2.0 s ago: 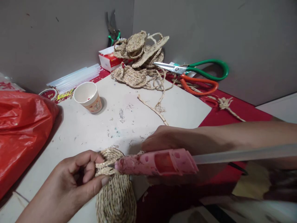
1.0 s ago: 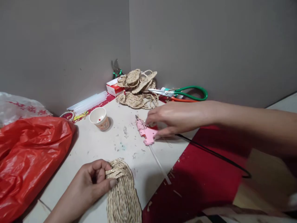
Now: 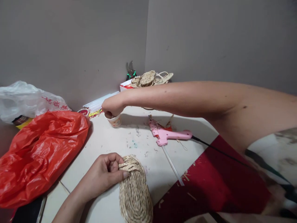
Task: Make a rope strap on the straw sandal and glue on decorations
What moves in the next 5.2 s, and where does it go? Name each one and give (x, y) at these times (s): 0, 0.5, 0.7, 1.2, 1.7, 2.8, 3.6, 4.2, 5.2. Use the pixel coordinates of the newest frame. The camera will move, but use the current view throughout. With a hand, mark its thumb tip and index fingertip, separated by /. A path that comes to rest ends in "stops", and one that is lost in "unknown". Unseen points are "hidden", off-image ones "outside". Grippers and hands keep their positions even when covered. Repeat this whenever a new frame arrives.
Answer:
small silver ornament: hidden (112, 114) (112, 113) (111, 114) (110, 107) (118, 151) (115, 149) (120, 155) (126, 159)
left hand: (130, 173)/(124, 170) (131, 173)/(125, 170) (130, 174)/(125, 169) (131, 175)/(125, 170) (131, 171)/(125, 168) (117, 150)/(114, 149) (113, 151)/(110, 153) (123, 156)/(121, 156) (126, 159)/(126, 166)
right hand: (111, 116)/(116, 116) (112, 111)/(110, 113) (112, 110)/(110, 112) (111, 112)/(109, 111) (112, 108)/(109, 107) (113, 147)/(115, 143) (129, 157)/(131, 153) (129, 158)/(131, 163) (131, 164)/(130, 158)

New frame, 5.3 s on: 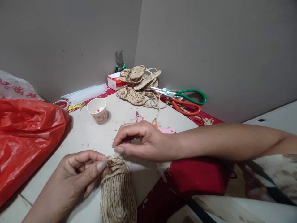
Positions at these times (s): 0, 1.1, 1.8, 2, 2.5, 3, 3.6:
left hand: (108, 162)/(109, 168) (111, 162)/(105, 176) (111, 164)/(103, 185) (113, 167)/(104, 184) (114, 170)/(105, 184) (114, 169)/(104, 186) (114, 162)/(103, 184)
right hand: (116, 154)/(115, 151) (117, 163)/(119, 169) (118, 163)/(122, 169) (117, 163)/(121, 168) (118, 165)/(124, 167) (115, 158)/(120, 163) (113, 166)/(121, 169)

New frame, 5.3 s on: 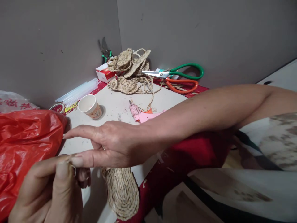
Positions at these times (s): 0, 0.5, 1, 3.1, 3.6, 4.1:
pink hot glue gun: (145, 116) (145, 116) (145, 116) (145, 115) (138, 131) (138, 133)
small silver ornament: (72, 165) (65, 181) (95, 151) (99, 157) (103, 154) (110, 156)
right hand: (70, 167)/(64, 137) (64, 178)/(49, 164) (130, 163)/(139, 163) (147, 124)/(144, 126) (141, 146)/(150, 147) (141, 145)/(152, 147)

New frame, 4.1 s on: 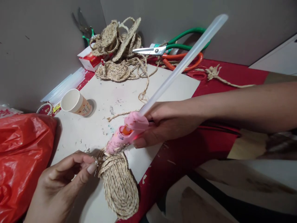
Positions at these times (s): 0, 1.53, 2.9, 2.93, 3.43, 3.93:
pink hot glue gun: (129, 131) (140, 120) hidden hidden hidden (147, 145)
small silver ornament: (97, 164) (105, 157) hidden hidden hidden (74, 180)
left hand: (90, 172)/(87, 162) (98, 166)/(92, 160) (86, 167)/(92, 169) (86, 167)/(93, 168) (105, 170)/(102, 168) (78, 166)/(83, 162)
right hand: (131, 147)/(146, 145) (144, 133)/(153, 130) (97, 175)/(94, 165) (97, 175)/(93, 164) (106, 175)/(101, 168) (98, 145)/(102, 145)

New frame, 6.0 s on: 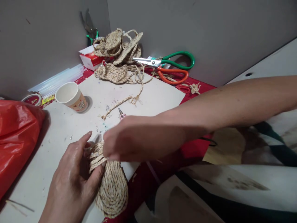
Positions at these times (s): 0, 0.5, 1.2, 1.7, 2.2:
left hand: (101, 160)/(92, 134) (102, 159)/(88, 132) (101, 159)/(88, 133) (100, 159)/(86, 133) (100, 157)/(90, 139)

